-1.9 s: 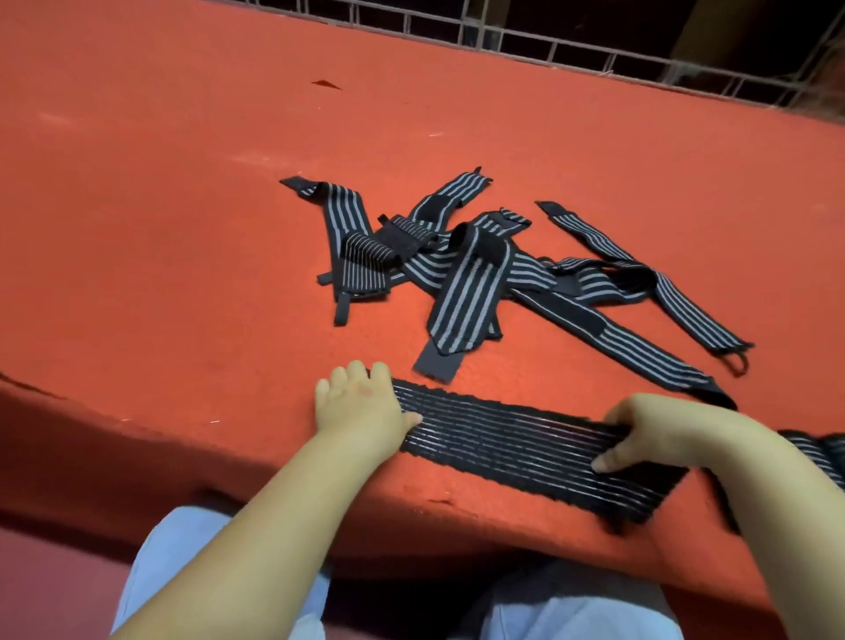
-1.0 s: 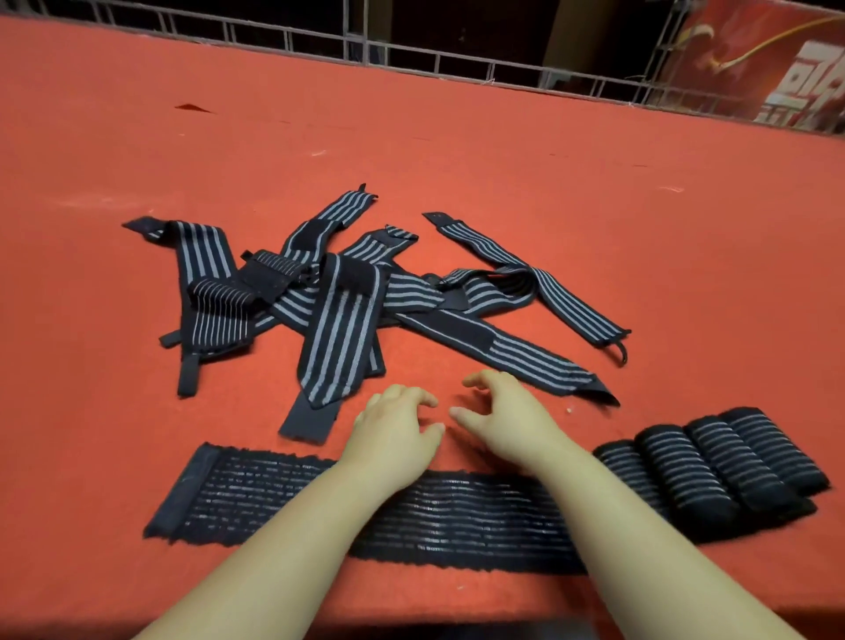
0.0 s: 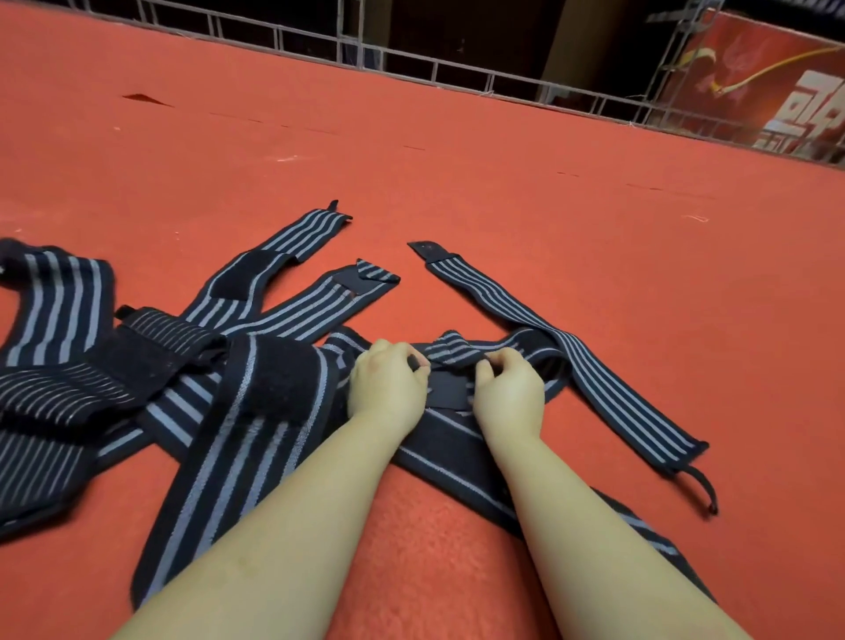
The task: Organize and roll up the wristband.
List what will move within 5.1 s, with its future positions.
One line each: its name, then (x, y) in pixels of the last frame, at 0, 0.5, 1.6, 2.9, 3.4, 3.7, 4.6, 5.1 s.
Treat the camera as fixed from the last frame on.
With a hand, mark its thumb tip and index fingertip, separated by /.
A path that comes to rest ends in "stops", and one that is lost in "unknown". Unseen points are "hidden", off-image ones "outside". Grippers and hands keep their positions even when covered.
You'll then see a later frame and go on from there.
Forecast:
black wrap with thin white stripes and velcro patch: (86, 396) (86, 396) (76, 401) outside outside outside outside outside
black wristband with wide grey stripes: (429, 383) (411, 402) (299, 435) stops
left hand: (421, 356)/(424, 361) (393, 364)/(422, 354) (4, 424)/outside (50, 564)/(108, 580) outside outside outside outside
right hand: (488, 360)/(479, 365) (463, 359)/(479, 346) (28, 483)/(112, 405) unknown

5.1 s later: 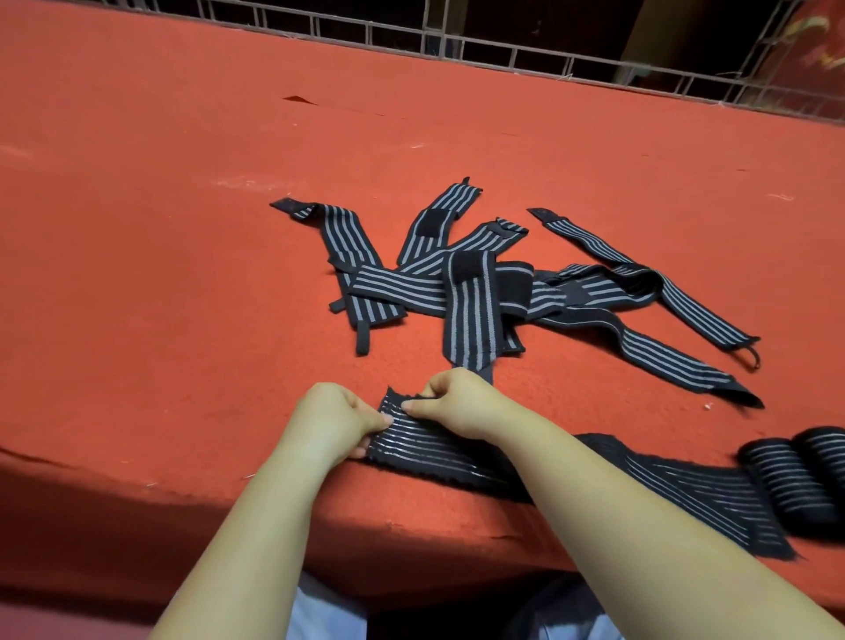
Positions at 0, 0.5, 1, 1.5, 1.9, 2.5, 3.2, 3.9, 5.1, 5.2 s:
black wrap with thin white stripes: (706, 495) (706, 495) (664, 498) (624, 501) (592, 504) (567, 503) (552, 585) (526, 538) (531, 537) (538, 525)
black wrap with thin white stripes and velcro patch: (482, 462) (471, 462) (524, 468) (542, 467) (604, 477) (535, 464) (532, 558) (520, 520) (526, 515) (534, 503)
left hand: (389, 420)/(383, 429) (383, 420)/(374, 426) (377, 417)/(369, 423) (490, 409)/(488, 396) (602, 466)/(563, 449) (442, 410)/(427, 391) (486, 412)/(478, 395) (513, 395)/(518, 377) (517, 428)/(531, 389) (536, 419)/(542, 398)
right hand: (399, 404)/(428, 411) (398, 406)/(423, 410) (485, 457)/(495, 435) (584, 472)/(615, 451) (688, 479)/(710, 468) (566, 448)/(572, 430) (546, 522)/(577, 531) (548, 395)/(535, 395) (553, 413)/(550, 414) (560, 414)/(562, 400)

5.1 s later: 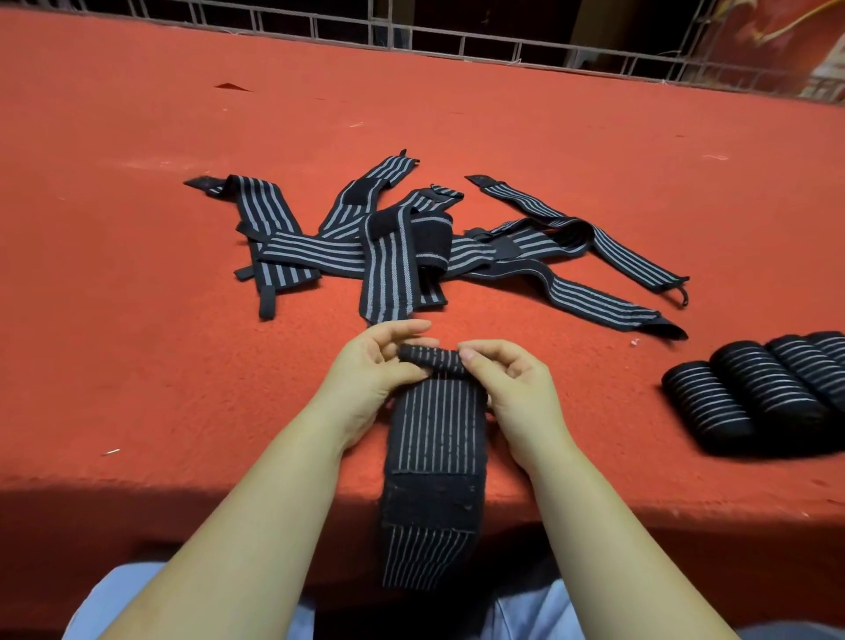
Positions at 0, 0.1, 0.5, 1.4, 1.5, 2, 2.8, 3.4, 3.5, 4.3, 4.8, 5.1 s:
black wrap with thin white stripes: (433, 482) (440, 468) (441, 455) (455, 414) (473, 415) (493, 424) (510, 438) (505, 439) (515, 443) (503, 441) (500, 446) (487, 374)
black wrap with thin white stripes and velcro patch: (434, 462) (442, 448) (442, 442) (446, 483) (462, 484) (486, 495) (505, 519) (506, 510) (509, 510) (503, 441) (500, 446) (487, 374)
left hand: (426, 374)/(435, 328) (440, 360)/(446, 337) (426, 368)/(432, 346) (456, 381)/(457, 387) (459, 376)/(460, 394) (476, 388)/(501, 396) (543, 457)/(514, 408) (517, 413)/(501, 388) (519, 416)/(505, 393) (513, 443)/(515, 403) (499, 421)/(490, 400) (505, 394)/(490, 352)
right hand: (459, 351)/(455, 353) (467, 352)/(467, 337) (469, 333)/(453, 347) (472, 412)/(468, 373) (493, 401)/(486, 374) (505, 422)/(506, 377) (542, 370)/(483, 446) (532, 419)/(502, 361) (571, 387)/(485, 363) (522, 378)/(503, 434) (498, 392)/(496, 423) (523, 370)/(476, 374)

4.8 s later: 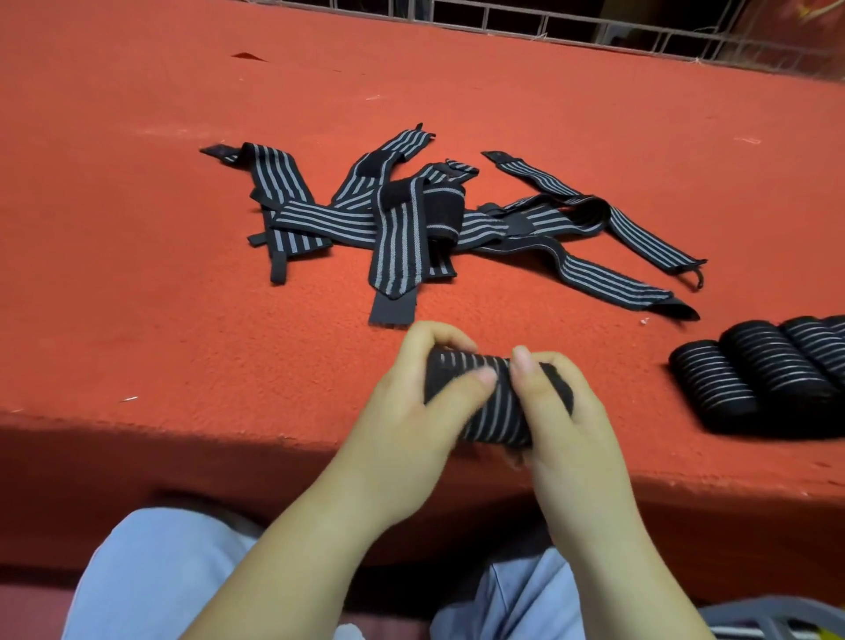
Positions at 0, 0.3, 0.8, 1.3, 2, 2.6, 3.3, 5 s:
black wrap with thin white stripes: (498, 400) (488, 331) (563, 263) (787, 201) outside outside stops
black wrap with thin white stripes and velcro patch: (498, 400) (488, 331) (563, 263) (787, 201) outside outside stops
black wristband with wide grey stripes: (399, 235) (399, 235) (399, 235) (399, 235) (399, 235) (399, 235) (399, 235) (498, 158)
left hand: (497, 373)/(491, 358) (505, 349)/(492, 306) (590, 247)/(555, 238) (770, 193)/(796, 201) outside (830, 285)/(841, 289) (416, 240)/(394, 227) (378, 179)/(378, 203)
right hand: (498, 348)/(496, 381) (525, 328)/(480, 337) (581, 254)/(530, 242) (822, 184)/(746, 210) outside outside (461, 240)/(463, 236) (578, 82)/(585, 67)

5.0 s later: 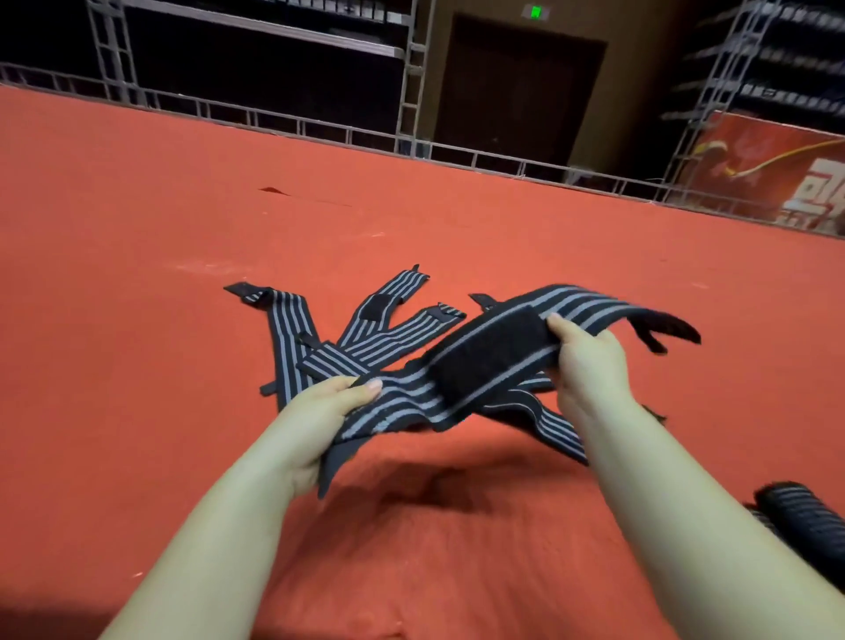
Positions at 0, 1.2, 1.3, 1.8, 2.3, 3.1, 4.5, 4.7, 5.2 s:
black wristband with wide grey stripes: (482, 359) (419, 487) (420, 494) (416, 551) (455, 532) (524, 527) (487, 530) stops
black wristband with wide grey stripes: (337, 363) (337, 363) (337, 363) (337, 363) (337, 363) (337, 363) (433, 362) (430, 367) (439, 381)
black wristband with wide grey stripes: (548, 422) (548, 422) (548, 422) (548, 422) (548, 422) (548, 422) (548, 422) (548, 422) (601, 382)
left hand: (385, 382)/(382, 390) (344, 423)/(354, 418) (310, 422)/(319, 419) (288, 474)/(202, 415) (366, 501)/(313, 454) (540, 513)/(533, 494) (428, 377)/(429, 354) (421, 382)/(422, 359) (411, 394)/(408, 369)
right hand: (541, 319)/(545, 312) (361, 525)/(369, 480) (396, 525)/(396, 487) (415, 530)/(449, 522) (554, 538)/(577, 518) (662, 496)/(676, 482) (445, 365)/(431, 377) (480, 340)/(471, 342) (541, 338)/(531, 347)

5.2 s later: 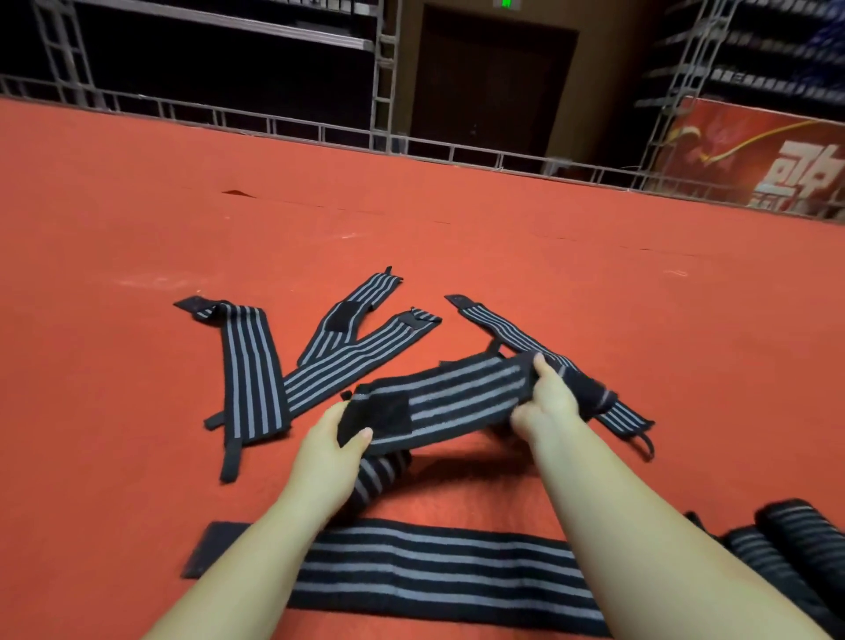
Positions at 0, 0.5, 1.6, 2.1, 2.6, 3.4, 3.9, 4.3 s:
black wristband with wide grey stripes: (396, 412) (391, 415) (441, 405) (468, 539) (401, 581) (379, 568) (375, 568) (397, 585)
black wristband with wide grey stripes: (584, 392) (605, 388) (580, 444) stops
left hand: (369, 424)/(366, 394) (361, 425)/(355, 398) (417, 477)/(420, 441) (349, 414)/(378, 416) (229, 514)/(229, 549) (208, 537)/(186, 554) (204, 538)/(182, 551) (284, 515)/(248, 534)
right hand: (516, 347)/(506, 357) (571, 356)/(551, 358) (444, 333)/(438, 326) (448, 501)/(441, 491) (339, 533)/(362, 541) (312, 534)/(354, 533) (309, 527)/(358, 520) (316, 565)/(357, 554)

